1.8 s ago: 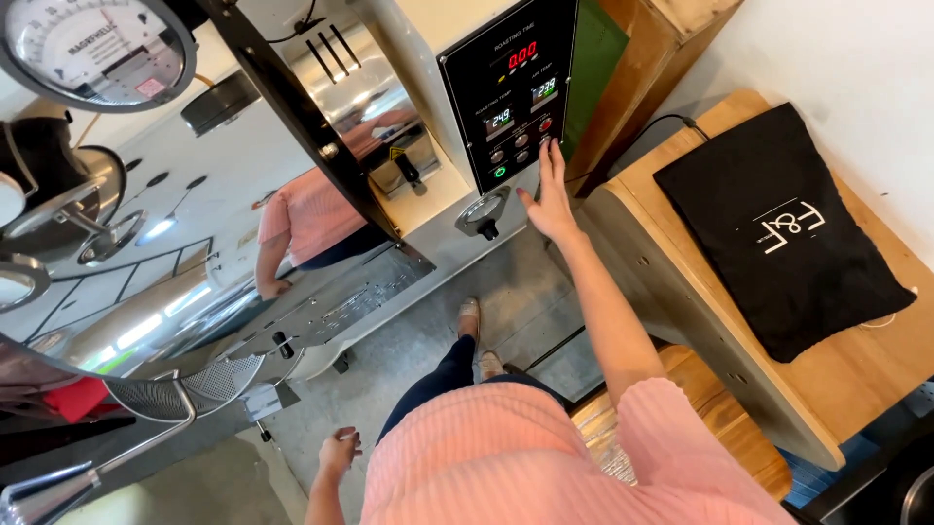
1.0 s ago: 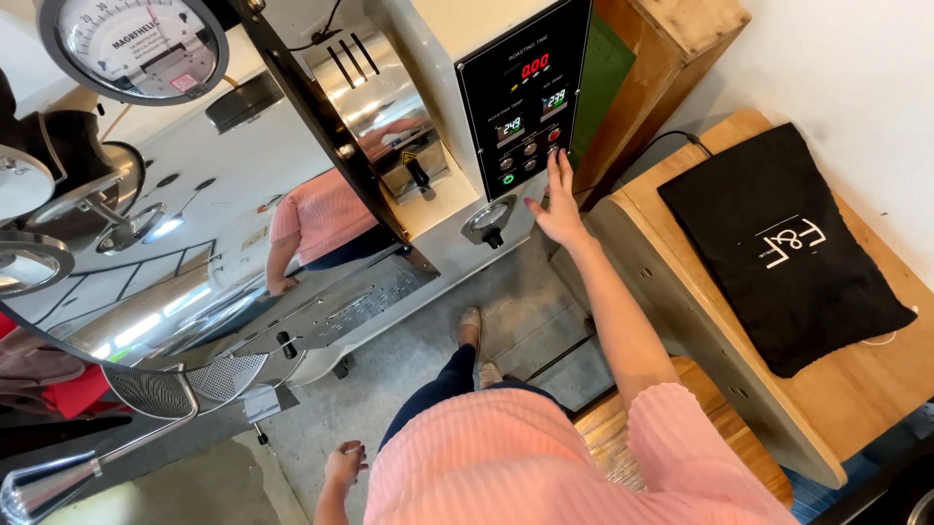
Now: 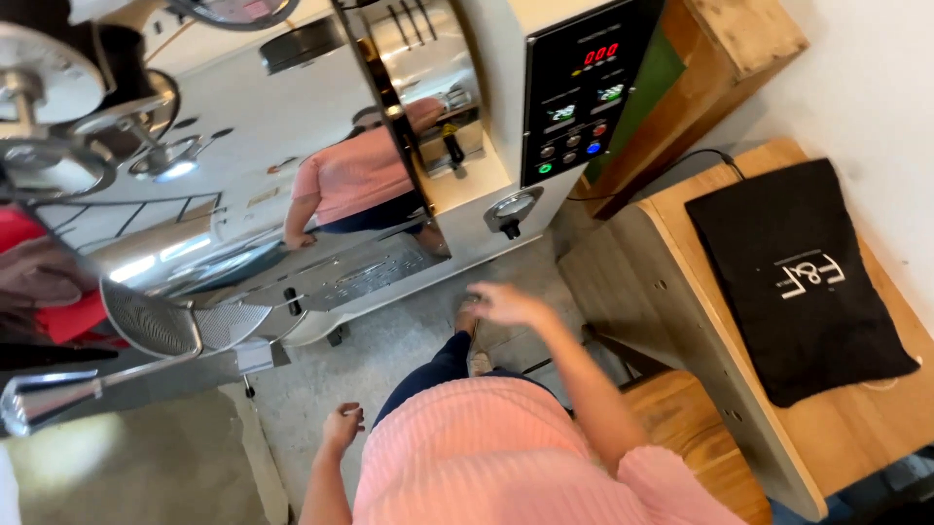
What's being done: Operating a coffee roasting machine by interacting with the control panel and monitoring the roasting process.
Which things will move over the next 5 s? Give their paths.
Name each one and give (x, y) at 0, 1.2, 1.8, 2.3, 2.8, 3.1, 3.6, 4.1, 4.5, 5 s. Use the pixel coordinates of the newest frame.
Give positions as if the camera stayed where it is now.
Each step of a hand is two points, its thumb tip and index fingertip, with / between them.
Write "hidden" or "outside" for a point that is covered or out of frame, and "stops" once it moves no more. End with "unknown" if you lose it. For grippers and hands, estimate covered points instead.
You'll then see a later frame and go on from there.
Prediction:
chrome lever handle of the roaster door: (50, 398) (87, 388) (73, 388) stops
left hand: (361, 408)/(362, 405) (44, 391)/(43, 392) (35, 403)/(25, 406) (40, 410)/(24, 408) (44, 409)/(24, 407) (45, 407)/(26, 406) stops
right hand: (469, 309)/(466, 288) (163, 439)/(142, 432) (131, 500)/(118, 487) (151, 508)/(142, 494) (152, 506)/(143, 493) (157, 508)/(150, 494) (167, 496)/(153, 483) (151, 491)/(140, 479) (159, 495)/(147, 481) (163, 493)/(151, 481)

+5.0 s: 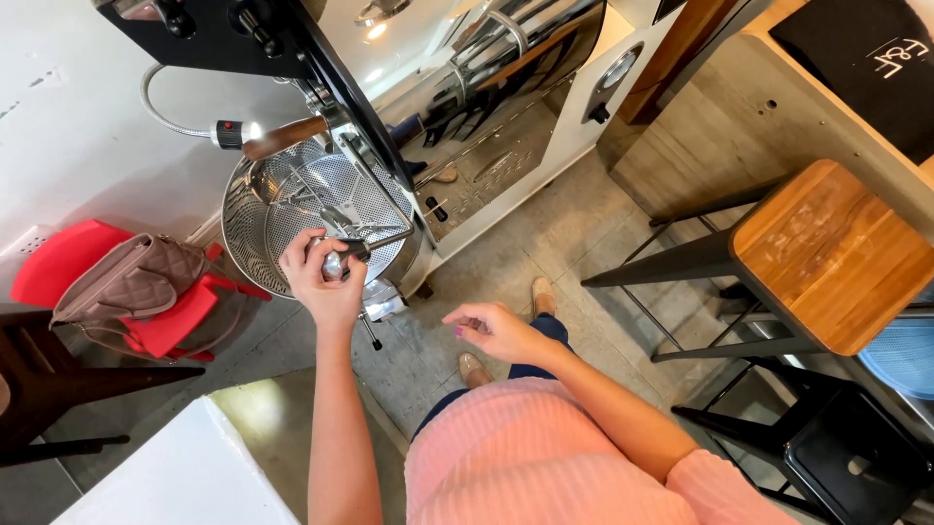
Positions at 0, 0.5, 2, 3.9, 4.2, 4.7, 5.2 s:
left hand: (352, 259)/(344, 249) (352, 259)/(344, 248) (585, 383)/(588, 369) outside outside (856, 494)/(864, 484) (879, 514)/(889, 508)
right hand: (461, 331)/(445, 325) (459, 333)/(443, 328) (613, 374)/(597, 362) (857, 436)/(800, 399) outside/(830, 430) (867, 467)/(815, 456) (891, 494)/(850, 471)

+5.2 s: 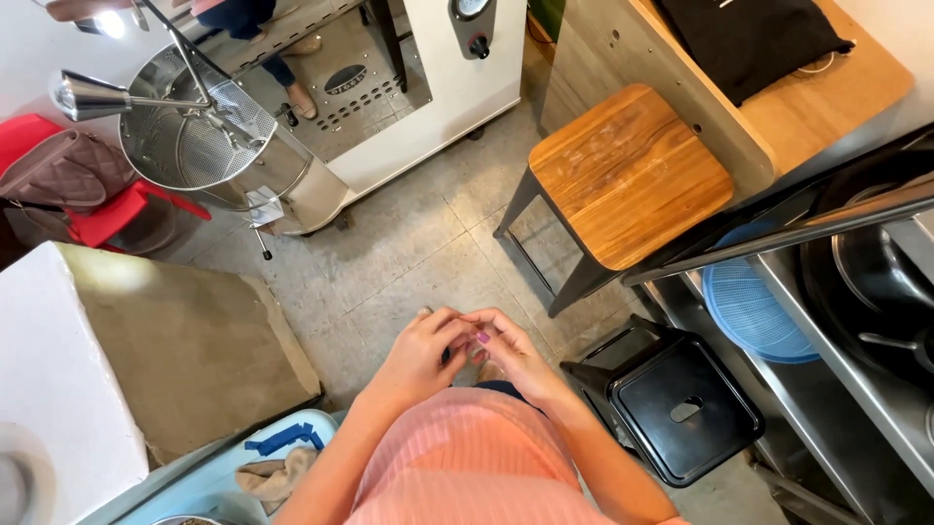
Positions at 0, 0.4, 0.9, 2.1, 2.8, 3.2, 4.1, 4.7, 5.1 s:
left hand: (467, 348)/(471, 340) (449, 321)/(459, 311) (387, 198)/(395, 186) (317, 56)/(326, 43) outside outside outside outside outside
right hand: (480, 330)/(465, 314) (465, 304)/(452, 291) (404, 188)/(398, 183) (340, 13)/(335, 18) outside outside outside outside outside

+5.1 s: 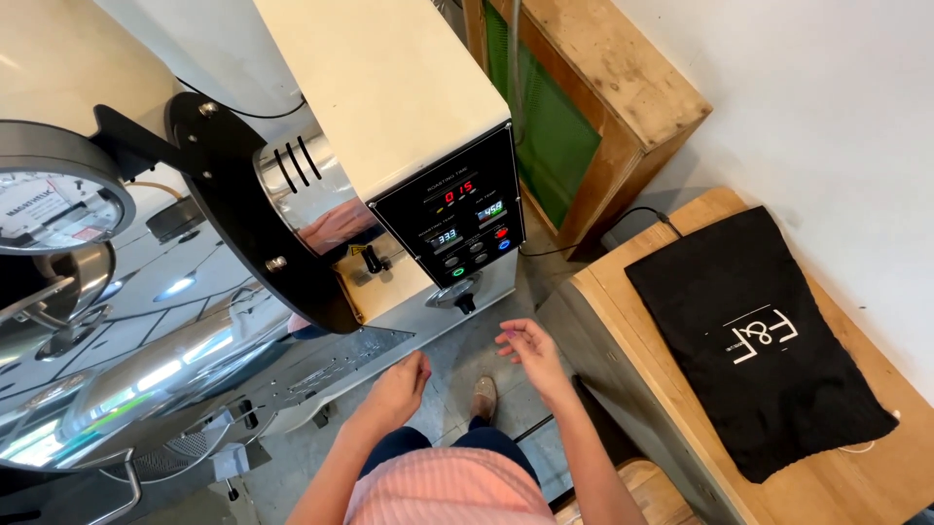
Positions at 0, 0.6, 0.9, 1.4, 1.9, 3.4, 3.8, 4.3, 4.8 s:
left hand: (422, 374)/(422, 380) (416, 382)/(422, 386) (420, 382)/(424, 383) (424, 374)/(430, 367) (416, 393)/(421, 373) (351, 482)/(346, 470) (344, 460)/(342, 449) (347, 465)/(344, 454) (347, 468)/(344, 457)
right hand: (510, 332)/(501, 330) (595, 325)/(600, 315) (602, 326)/(619, 328) (594, 324)/(617, 332) (556, 328)/(573, 314) (460, 251)/(453, 205) (453, 245)/(452, 205) (444, 252)/(451, 205) (454, 242)/(463, 199)

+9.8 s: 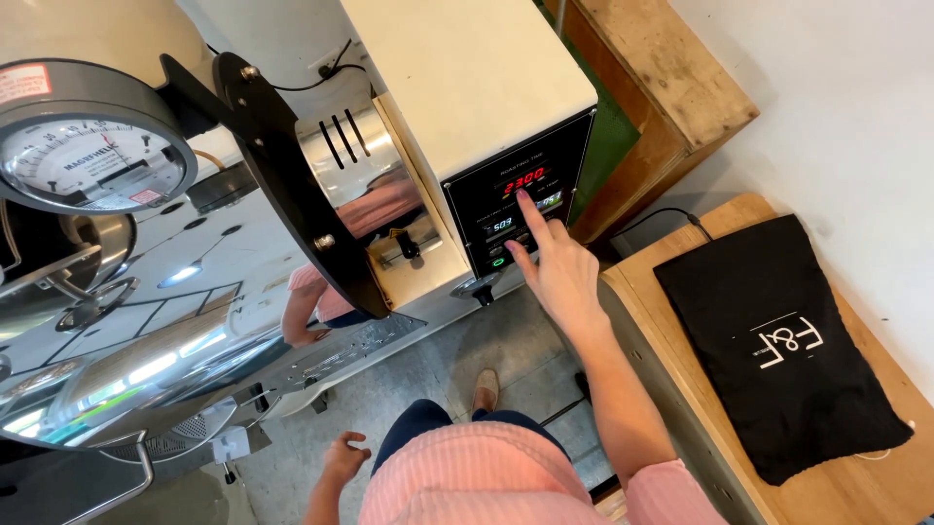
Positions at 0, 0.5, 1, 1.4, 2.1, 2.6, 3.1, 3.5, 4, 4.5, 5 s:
left hand: (370, 449)/(364, 439) (368, 447)/(363, 437) (369, 446)/(363, 437) (365, 447)/(360, 437) (368, 425)/(366, 413) (455, 364)/(465, 338) (442, 386)/(453, 357) (438, 392)/(449, 365) (418, 415)/(425, 387) (304, 462)/(312, 462) outside
right hand: (509, 240)/(526, 190) (506, 243)/(523, 193) (505, 245)/(522, 192) (504, 245)/(522, 191) (510, 345)/(507, 308) (486, 350)/(481, 322) (495, 352)/(488, 328) (483, 366)/(476, 343) (472, 392)/(464, 369) (381, 461)/(378, 433) outside

